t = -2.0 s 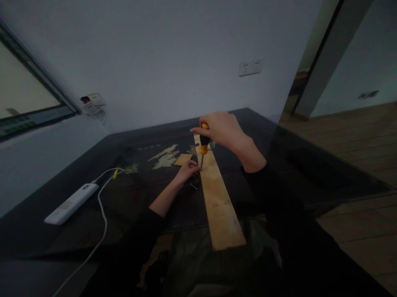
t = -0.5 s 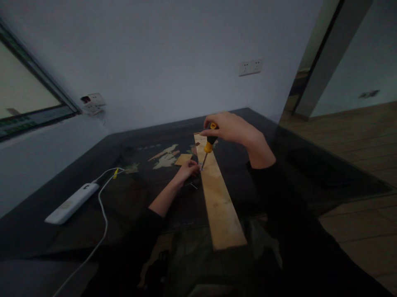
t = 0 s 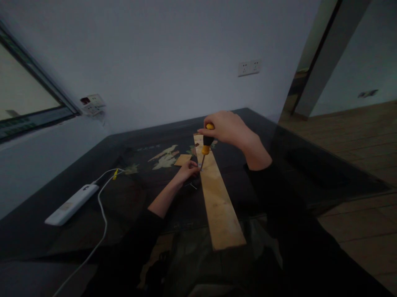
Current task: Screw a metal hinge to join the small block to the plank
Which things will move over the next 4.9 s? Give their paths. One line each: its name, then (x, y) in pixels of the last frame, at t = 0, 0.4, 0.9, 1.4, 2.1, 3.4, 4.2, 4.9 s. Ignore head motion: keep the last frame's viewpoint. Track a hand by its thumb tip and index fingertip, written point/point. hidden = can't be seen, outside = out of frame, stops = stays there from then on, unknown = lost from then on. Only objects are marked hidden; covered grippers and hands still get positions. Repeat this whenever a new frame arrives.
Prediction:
right hand: (199, 131)/(206, 133) (207, 139)/(201, 132) (201, 128)/(199, 125) (202, 128)/(200, 126) (201, 130)/(198, 128) (204, 129)/(202, 127) (199, 127)/(204, 126) (204, 133)/(200, 127)

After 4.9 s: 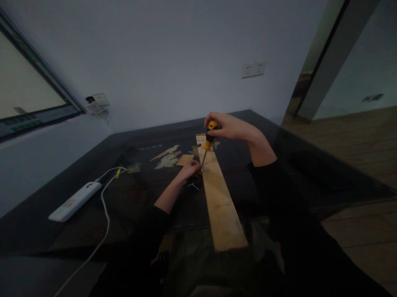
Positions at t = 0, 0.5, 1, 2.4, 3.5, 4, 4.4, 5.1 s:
yellow and black screwdriver: (208, 144) (208, 143) (208, 139) (245, 156) stops
left hand: (202, 165)/(200, 166) (202, 165)/(200, 166) (202, 165)/(200, 166) (195, 164)/(198, 162) (199, 164)/(199, 166) (199, 164)/(199, 166) (198, 164)/(199, 166) (194, 162)/(196, 160)
right hand: (207, 134)/(204, 128) (201, 129)/(207, 128) (203, 124)/(205, 124) (247, 163)/(243, 155) (245, 157)/(244, 148) (200, 156)/(195, 157) (203, 163)/(200, 162) (197, 173)/(198, 166)

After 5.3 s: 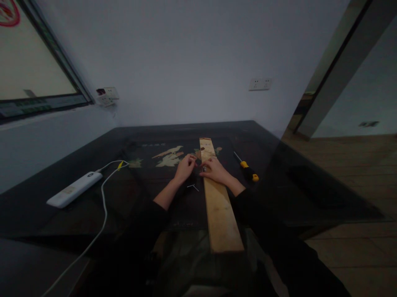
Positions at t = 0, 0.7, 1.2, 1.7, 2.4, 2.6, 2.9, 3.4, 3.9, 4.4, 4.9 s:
small wooden block: (187, 161) (188, 161) (191, 163) (192, 168) (193, 169) (192, 171) stops
left hand: (194, 162)/(196, 160) (193, 165)/(182, 161) (193, 170)/(187, 161) (190, 171)/(190, 162) (194, 178)/(191, 165) (192, 179)/(191, 167) (195, 180)/(194, 167) (196, 181)/(197, 168) (198, 181)/(200, 167) stops
right hand: (200, 175)/(200, 168) (200, 175)/(200, 168) (200, 175)/(200, 168) (200, 175)/(201, 168) (199, 175)/(201, 168) (200, 174)/(201, 168) (200, 174)/(200, 168) (200, 175)/(200, 168) (200, 175)/(200, 168) (201, 174)/(200, 166) (193, 186)/(193, 180)

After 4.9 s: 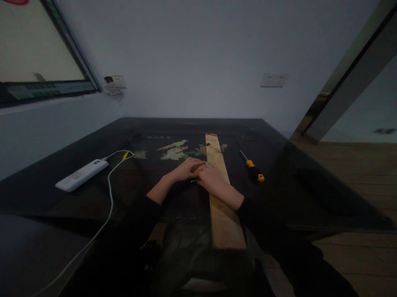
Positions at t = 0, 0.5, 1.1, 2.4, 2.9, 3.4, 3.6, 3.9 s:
silver screw: hidden hidden (207, 154) (206, 163) (206, 163) hidden hidden hidden
right hand: (197, 181)/(198, 175) (197, 181)/(198, 181) (207, 152)/(205, 149) (207, 159)/(204, 158) stops

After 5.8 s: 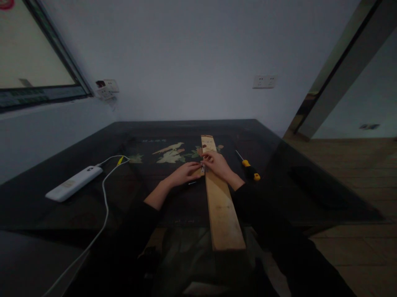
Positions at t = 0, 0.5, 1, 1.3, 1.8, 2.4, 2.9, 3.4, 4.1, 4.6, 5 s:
yellow and black screwdriver: (248, 166) (248, 166) (249, 162) (236, 129) (208, 133) (205, 139) (204, 140) (202, 142) (200, 145) (198, 148) (197, 144)
right hand: (203, 161)/(201, 157) (247, 173)/(251, 162) (249, 168)/(249, 159) (241, 130)/(245, 120) (208, 119)/(213, 110) (201, 127)/(204, 117) (200, 128)/(203, 117) (200, 132)/(198, 120) (194, 136)/(191, 122) (185, 142)/(185, 128) (188, 135)/(184, 123)

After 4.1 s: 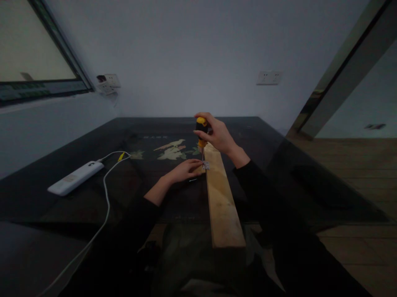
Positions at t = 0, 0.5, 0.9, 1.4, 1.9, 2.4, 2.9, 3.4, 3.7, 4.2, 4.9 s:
yellow and black screwdriver: (202, 142) (199, 144) (199, 141) (199, 141) (200, 141) (201, 140) (200, 139) (195, 142) (194, 142) (191, 144) (191, 145)
right hand: (195, 132)/(193, 118) (187, 139)/(187, 124) (190, 131)/(185, 119) (189, 132)/(186, 120) (193, 131)/(185, 121) (195, 129)/(188, 120) (195, 128)/(187, 117) (186, 130)/(181, 123) (185, 129)/(179, 123) (179, 130)/(171, 126) (177, 133)/(173, 128)

